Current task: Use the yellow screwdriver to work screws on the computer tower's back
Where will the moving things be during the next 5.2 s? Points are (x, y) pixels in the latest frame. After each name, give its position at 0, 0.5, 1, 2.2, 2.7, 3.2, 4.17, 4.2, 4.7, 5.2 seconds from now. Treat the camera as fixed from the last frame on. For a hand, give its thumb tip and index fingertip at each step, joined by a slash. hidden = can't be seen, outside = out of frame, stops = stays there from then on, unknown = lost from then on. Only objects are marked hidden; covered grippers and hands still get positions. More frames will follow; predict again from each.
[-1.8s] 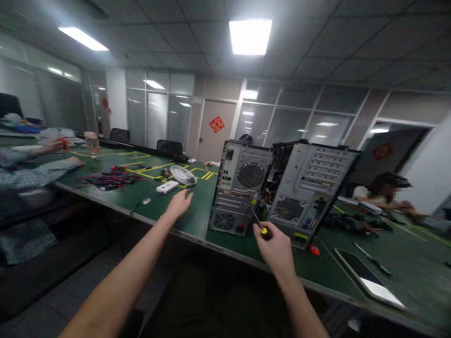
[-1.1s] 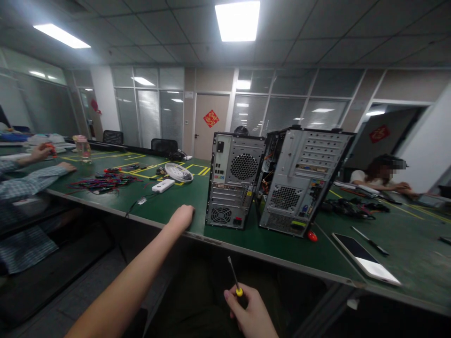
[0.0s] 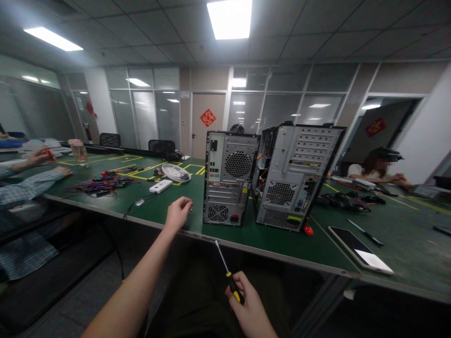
yellow and black screwdriver: (229, 275) (236, 268) (239, 266) (234, 263) (215, 242) (208, 237) (207, 232) (207, 232) (204, 234) (203, 233)
small metal screw: (192, 202) (210, 219) (213, 231) (214, 232) (209, 212) (208, 207) stops
left hand: (193, 203)/(193, 205) (212, 217)/(210, 217) (212, 233)/(212, 230) (213, 231)/(213, 229) (208, 211)/(208, 211) (208, 207)/(209, 207) (210, 203)/(209, 206) (210, 203)/(209, 206) (209, 207)/(208, 205) (209, 208)/(207, 206)
right hand: (227, 291)/(229, 289) (234, 283)/(234, 269) (248, 289)/(247, 278) (244, 287)/(239, 276) (217, 274)/(210, 258) (208, 270)/(202, 246) (205, 265)/(200, 241) (205, 264)/(200, 241) (195, 269)/(200, 243) (201, 268)/(195, 246)

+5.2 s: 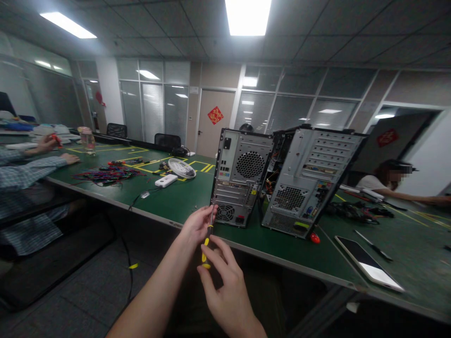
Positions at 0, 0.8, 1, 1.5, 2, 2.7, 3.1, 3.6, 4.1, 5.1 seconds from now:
yellow and black screwdriver: (209, 232) (211, 230) (211, 230) (209, 230) (212, 229) (212, 230) (218, 224) (228, 218) (231, 221) (235, 221)
left hand: (215, 206)/(213, 205) (214, 205)/(213, 203) (213, 207)/(212, 204) (214, 206)/(212, 205) (216, 209)/(213, 208) (225, 215)/(215, 199) (227, 213)/(216, 198) (230, 209)/(222, 196) (229, 211)/(221, 197) (229, 205)/(221, 194)
right hand: (205, 267)/(201, 245) (204, 263)/(209, 246) (205, 263)/(205, 246) (205, 263)/(203, 244) (205, 260)/(210, 246) (204, 260)/(209, 241) (219, 246)/(212, 234) (231, 236)/(226, 228) (236, 239)/(231, 231) (239, 244)/(236, 229)

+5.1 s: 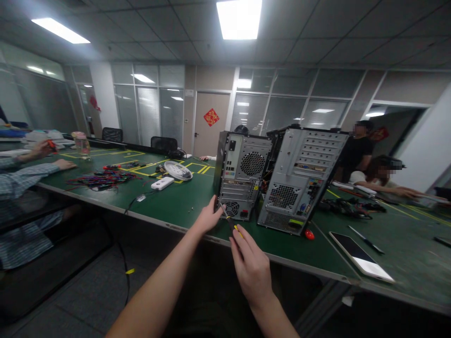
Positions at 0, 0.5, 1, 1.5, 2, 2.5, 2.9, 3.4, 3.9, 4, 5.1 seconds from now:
right hand: (234, 243)/(231, 229) (231, 246)/(227, 231) (230, 245)/(228, 229) (230, 245)/(229, 233) (232, 243)/(233, 233) (233, 245)/(232, 237) (230, 247)/(227, 236) (229, 248)/(227, 237) (233, 246)/(229, 233) (234, 244)/(231, 233) (236, 248)/(228, 237)

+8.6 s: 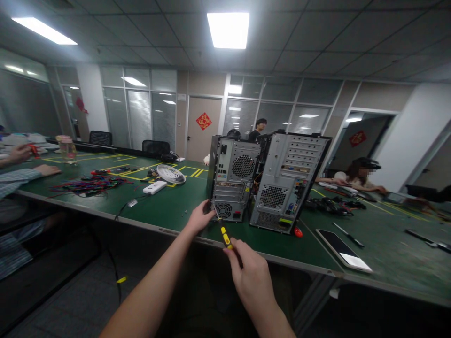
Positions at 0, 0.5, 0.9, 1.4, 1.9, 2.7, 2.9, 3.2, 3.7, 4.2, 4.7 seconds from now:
right hand: (229, 248)/(226, 244) (230, 247)/(227, 239) (235, 247)/(226, 233) (232, 247)/(225, 232) (231, 246)/(225, 233) (230, 247)/(223, 232) (228, 246)/(225, 237) (232, 245)/(225, 232) (228, 246)/(224, 235) stops

